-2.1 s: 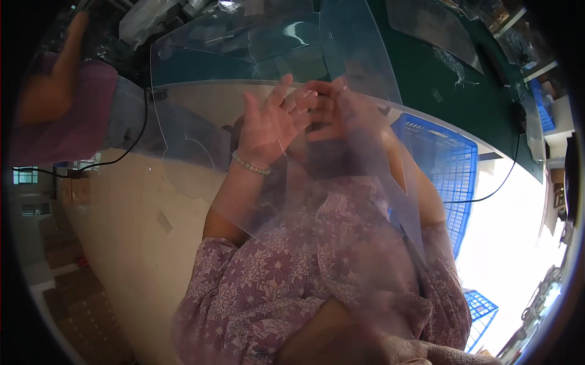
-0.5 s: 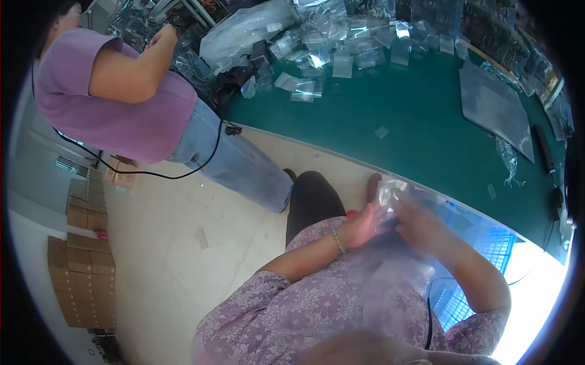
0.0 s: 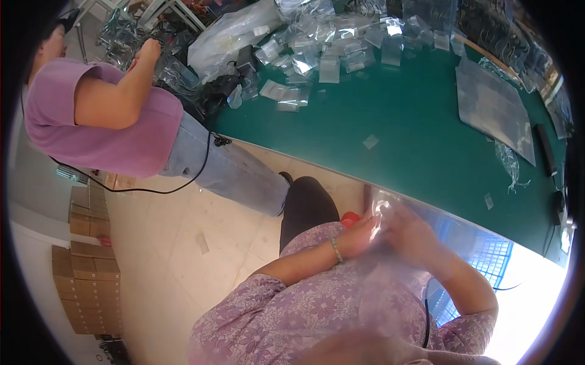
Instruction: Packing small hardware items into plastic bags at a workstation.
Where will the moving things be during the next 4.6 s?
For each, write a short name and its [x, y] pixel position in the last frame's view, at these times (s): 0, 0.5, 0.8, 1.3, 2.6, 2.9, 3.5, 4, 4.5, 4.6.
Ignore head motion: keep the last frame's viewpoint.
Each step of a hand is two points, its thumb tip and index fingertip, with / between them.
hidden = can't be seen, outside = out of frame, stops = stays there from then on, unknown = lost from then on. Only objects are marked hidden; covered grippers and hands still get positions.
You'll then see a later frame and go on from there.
clear plastic folding box: [407, 233] [395, 228] [409, 252] [482, 312] [453, 260] [449, 261] hidden hidden hidden hidden
left hand: [377, 225]/[384, 213] [378, 235]/[379, 203] [374, 231]/[393, 204] [483, 295]/[490, 249] [434, 267]/[438, 261] [434, 268]/[437, 262] [432, 269]/[438, 264] [429, 274]/[437, 269] [419, 260]/[433, 254] [398, 245]/[410, 237]
right hand: [390, 236]/[384, 212] [383, 256]/[379, 249] [434, 326]/[492, 305] [468, 356]/[494, 356] [456, 275]/[465, 271] [458, 273]/[462, 269] [450, 276]/[450, 273] [483, 321]/[481, 323] [505, 140]/[504, 125] [502, 143]/[499, 131]

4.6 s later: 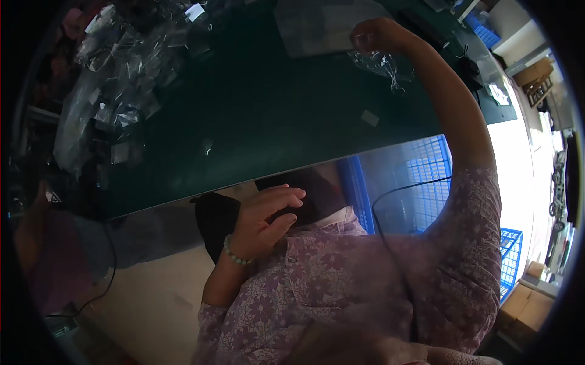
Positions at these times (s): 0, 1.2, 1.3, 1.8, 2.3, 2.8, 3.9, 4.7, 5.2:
clear plastic folding box: [334, 26] [259, 108] [253, 116] [245, 119] [248, 119] [230, 108] [222, 129] [251, 115] [237, 122]
left hand: [294, 219]/[300, 205] [149, 170]/[174, 130] [166, 160]/[168, 135] [175, 125]/[166, 112] [183, 110]/[176, 112] [153, 96]/[153, 86] [187, 200]/[191, 183] [215, 150]/[214, 145] [214, 147]/[212, 143]
right hand: [362, 46]/[354, 37] [291, 160]/[282, 145] [282, 177]/[275, 164] [318, 77]/[321, 56] [311, 61]/[306, 44] [341, 56]/[328, 37] [254, 133]/[220, 89] [283, 90]/[271, 78] [271, 142]/[242, 114]

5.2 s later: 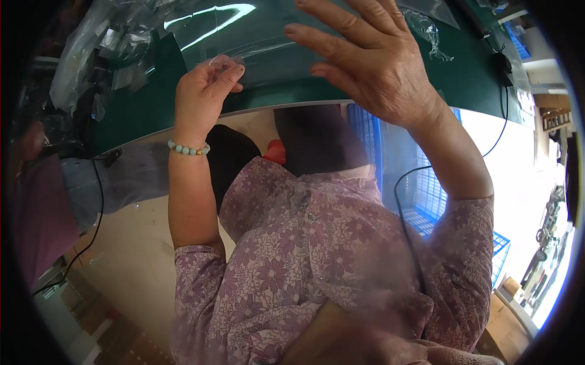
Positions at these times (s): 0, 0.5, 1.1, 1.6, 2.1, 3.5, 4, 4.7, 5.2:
clear plastic folding box: [270, 46] [277, 47] [280, 43] [280, 37] [277, 41] [279, 54] [275, 43] [199, 161] [175, 206]
left hand: [239, 67]/[235, 64] [246, 81]/[233, 58] [318, 110]/[310, 66] [325, 114]/[329, 64] [324, 125]/[328, 74] [342, 118]/[331, 60] [319, 134]/[315, 112] [152, 220]/[160, 207] [185, 255]/[185, 240]
right hand: [324, 61]/[299, 20] [296, 44]/[280, 18] [283, 44]/[277, 18] [255, 5]/outside [249, 7]/outside outside outside [348, 45]/[326, 79] [206, 237]/[163, 220]

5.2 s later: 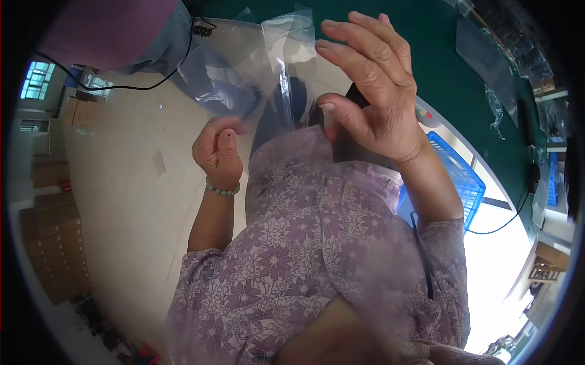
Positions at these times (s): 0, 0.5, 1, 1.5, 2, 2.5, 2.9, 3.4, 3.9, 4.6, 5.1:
clear plastic folding box: [261, 82] [300, 96] [321, 101] [336, 91] [336, 105] [338, 93] [323, 100] [320, 103] [309, 86] [300, 92] [306, 98]
left hand: [226, 128]/[236, 118] [301, 157]/[308, 100] [292, 92]/[301, 78] [309, 135]/[320, 121] [288, 120]/[291, 124] [316, 140]/[342, 86] [258, 95]/[260, 92] [307, 139]/[339, 88] [299, 128]/[304, 112] [290, 130]/[282, 128] [303, 163]/[300, 136]
right hand: [323, 87]/[330, 38] [335, 124]/[327, 122] [350, 132]/[342, 104] [342, 141]/[343, 127] [374, 152]/[370, 86] [359, 144]/[377, 133] [379, 144]/[374, 111] [350, 114]/[350, 99] [345, 109]/[328, 88] [334, 121]/[320, 107] [347, 133]/[340, 121]

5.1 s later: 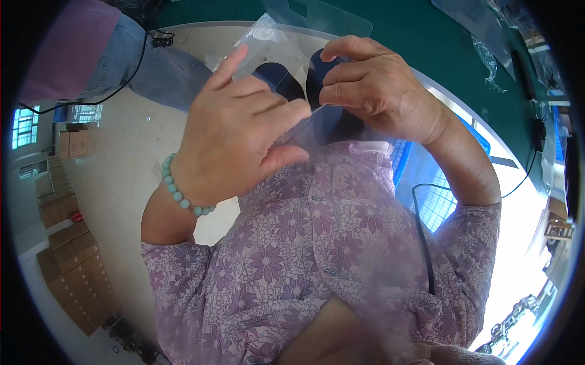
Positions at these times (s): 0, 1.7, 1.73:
clear plastic folding box: [288, 78] [284, 93] [282, 94]
left hand: [296, 143]/[288, 117] [268, 142]/[254, 121] [269, 143]/[255, 121]
right hand: [337, 106]/[327, 94] [341, 109]/[332, 82] [342, 110]/[331, 82]

